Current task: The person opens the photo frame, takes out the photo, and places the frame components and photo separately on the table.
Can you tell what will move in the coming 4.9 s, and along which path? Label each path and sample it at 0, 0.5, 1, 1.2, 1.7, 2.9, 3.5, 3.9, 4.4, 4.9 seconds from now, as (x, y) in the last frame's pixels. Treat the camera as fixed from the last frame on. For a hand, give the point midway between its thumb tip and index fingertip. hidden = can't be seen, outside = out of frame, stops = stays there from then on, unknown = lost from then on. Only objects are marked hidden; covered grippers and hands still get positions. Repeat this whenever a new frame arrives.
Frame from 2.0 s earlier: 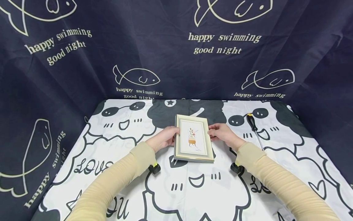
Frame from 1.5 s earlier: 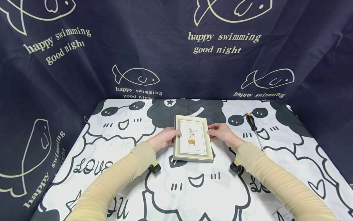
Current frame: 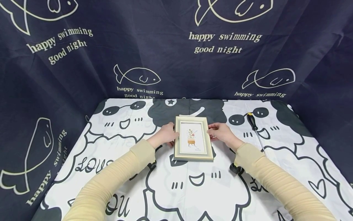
cream picture frame: (193, 138) (193, 139) (193, 139) (193, 139) (193, 138) (182, 132) (170, 127) (164, 126) (157, 126) (155, 124)
left hand: (179, 131) (178, 132) (180, 138) (180, 139) (181, 138) (169, 130) (159, 126) (152, 124) (147, 123) (144, 122)
right hand: (211, 130) (212, 131) (212, 138) (212, 138) (211, 139) (201, 133) (189, 127) (181, 126) (174, 128) (172, 126)

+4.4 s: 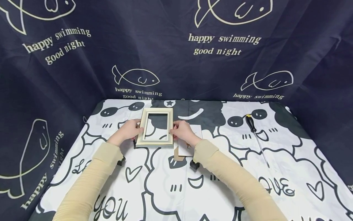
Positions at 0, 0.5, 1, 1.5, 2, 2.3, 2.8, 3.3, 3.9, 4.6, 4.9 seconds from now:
white photo with flower illustration: (188, 144) (188, 144) (188, 144) (188, 144) (188, 144) (188, 144) (188, 144) (189, 140) (191, 140) stops
left hand: (145, 124) (143, 123) (143, 123) (141, 125) (151, 126) (159, 128) (173, 133) (182, 139) (182, 141) (184, 137) (185, 136)
right hand: (173, 129) (171, 128) (170, 127) (176, 127) (189, 128) (198, 131) (206, 136) (208, 141) stops

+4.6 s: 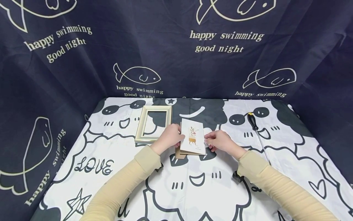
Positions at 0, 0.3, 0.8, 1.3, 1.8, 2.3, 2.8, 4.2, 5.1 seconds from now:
white photo with flower illustration: (192, 136) (193, 136) (194, 135) (196, 134) (196, 135) (196, 137) (199, 138) (209, 138) (217, 134)
right hand: (208, 140) (209, 140) (209, 139) (211, 137) (210, 135) (210, 136) (212, 137) (223, 135) (229, 129)

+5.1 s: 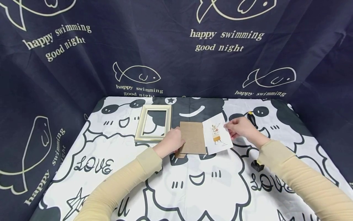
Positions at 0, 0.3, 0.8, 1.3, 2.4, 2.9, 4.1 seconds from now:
white photo with flower illustration: (217, 133) (216, 131) (206, 124) (197, 121) (194, 124) stops
left hand: (185, 137) (185, 135) (193, 126) (191, 120) (186, 121) (184, 121) (182, 120)
right hand: (229, 128) (228, 125) (219, 120) (211, 118) (207, 122) stops

